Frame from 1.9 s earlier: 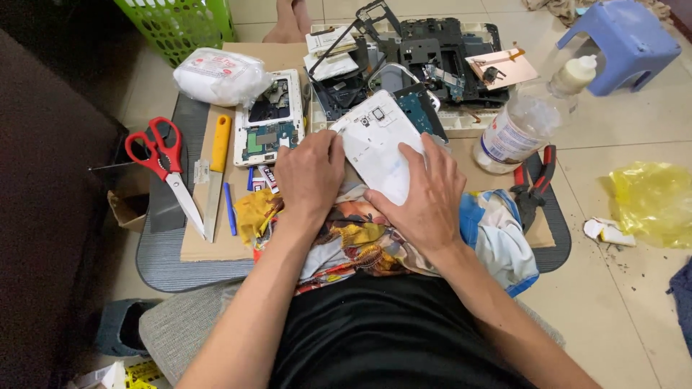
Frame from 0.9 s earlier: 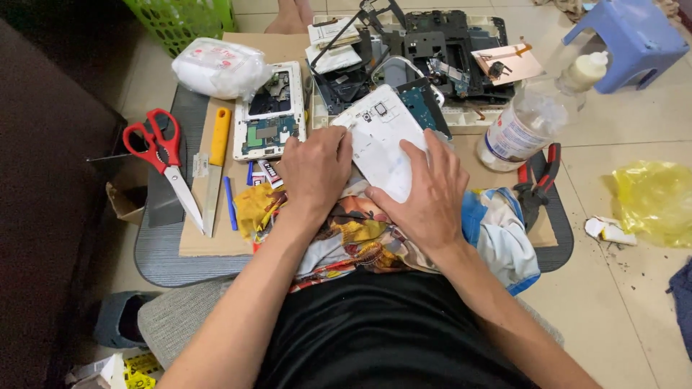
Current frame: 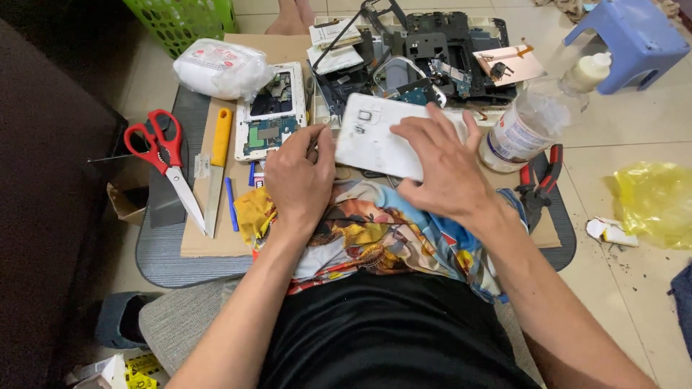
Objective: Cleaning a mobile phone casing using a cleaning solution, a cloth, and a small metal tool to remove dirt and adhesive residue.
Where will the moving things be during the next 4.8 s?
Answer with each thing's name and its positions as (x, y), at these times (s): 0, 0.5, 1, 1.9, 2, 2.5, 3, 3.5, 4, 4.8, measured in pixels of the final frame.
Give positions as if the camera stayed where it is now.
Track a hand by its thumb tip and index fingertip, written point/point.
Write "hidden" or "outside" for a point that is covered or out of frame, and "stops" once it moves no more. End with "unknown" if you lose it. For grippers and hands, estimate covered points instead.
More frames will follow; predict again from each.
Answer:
white phone back casing: (401, 138) (408, 149) (410, 152) (398, 146) stops
small thin cleaning tool: (327, 126) (348, 148) (405, 151) (410, 158) (401, 147) (404, 152) (405, 154) (398, 146) (410, 150) (412, 154)
left hand: (325, 133)/(325, 130) (341, 156)/(341, 156) (407, 156)/(401, 152) (406, 165)/(398, 174) (396, 152)/(388, 162) (400, 159)/(390, 169) (399, 160)/(389, 173) (394, 154)/(386, 155) (404, 156)/(397, 164) (404, 158)/(397, 167)
right hand: (411, 183)/(393, 129) (377, 184)/(416, 129) (399, 186)/(461, 129) (408, 181)/(462, 135) (406, 182)/(461, 133) (404, 182)/(457, 132) (406, 182)/(456, 131) (403, 180)/(453, 130) (408, 182)/(453, 130) (409, 183)/(453, 130)

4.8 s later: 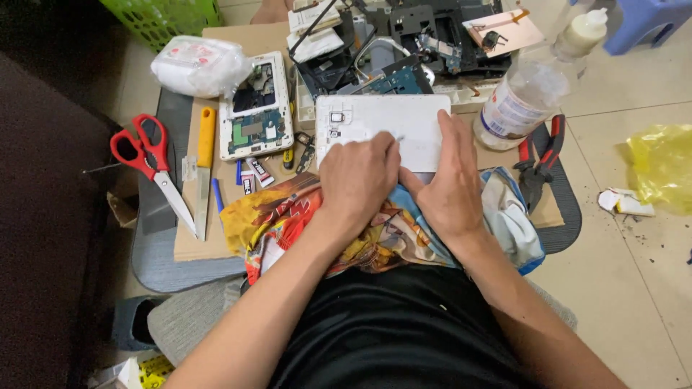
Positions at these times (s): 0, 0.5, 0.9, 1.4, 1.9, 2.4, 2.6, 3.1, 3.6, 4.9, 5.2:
small thin cleaning tool: (399, 138) (400, 146) (398, 134) (402, 148) (400, 131) (398, 132) (403, 145) (403, 123) (403, 138) (374, 137) (376, 131)
left hand: (391, 144)/(386, 153) (396, 152)/(386, 156) (395, 139)/(385, 146) (395, 154)/(387, 160) (395, 135)/(386, 141) (391, 139)/(385, 143) (396, 151)/(388, 157) (399, 129)/(388, 134) (397, 143)/(386, 151) (366, 147)/(359, 153) (369, 140)/(366, 150)

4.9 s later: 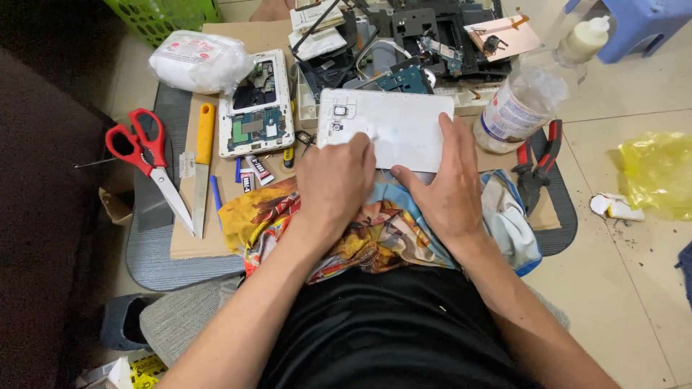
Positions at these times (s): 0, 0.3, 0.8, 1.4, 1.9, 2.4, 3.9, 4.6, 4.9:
small thin cleaning tool: (373, 138) (376, 133) (374, 130) (370, 122) (369, 120) (372, 118) (394, 139) (407, 157) (403, 151)
left hand: (366, 148)/(358, 155) (369, 142)/(365, 152) (368, 139)/(362, 147) (364, 131)/(356, 138) (363, 129)/(358, 135) (363, 127)/(359, 133) (384, 144)/(391, 148) (394, 160)/(399, 168) (393, 156)/(400, 165)
right hand: (394, 167)/(441, 113) (394, 167)/(438, 114) (395, 166)/(437, 115) (396, 165)/(437, 115) (396, 166)/(438, 117) (396, 166)/(438, 116) (396, 158)/(431, 127) (408, 159)/(416, 154) (411, 156)/(420, 158)

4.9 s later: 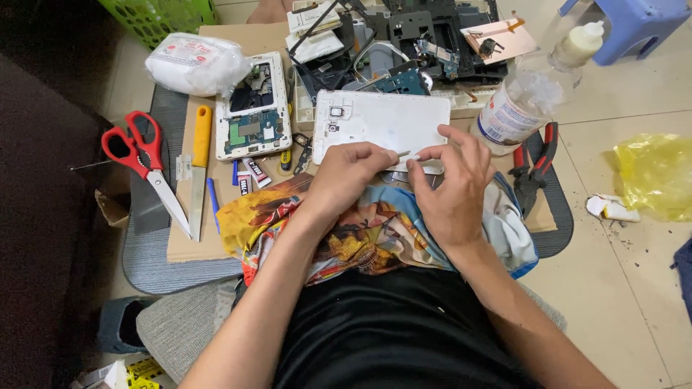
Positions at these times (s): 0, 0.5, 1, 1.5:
small thin cleaning tool: (401, 155) (407, 161) (364, 120) (366, 121)
left hand: (391, 159)/(398, 168) (395, 166)/(400, 170) (358, 128)/(355, 130) (359, 127)/(356, 132)
right hand: (409, 159)/(419, 161) (408, 163)/(416, 159) (391, 167)/(432, 125) (394, 173)/(431, 131)

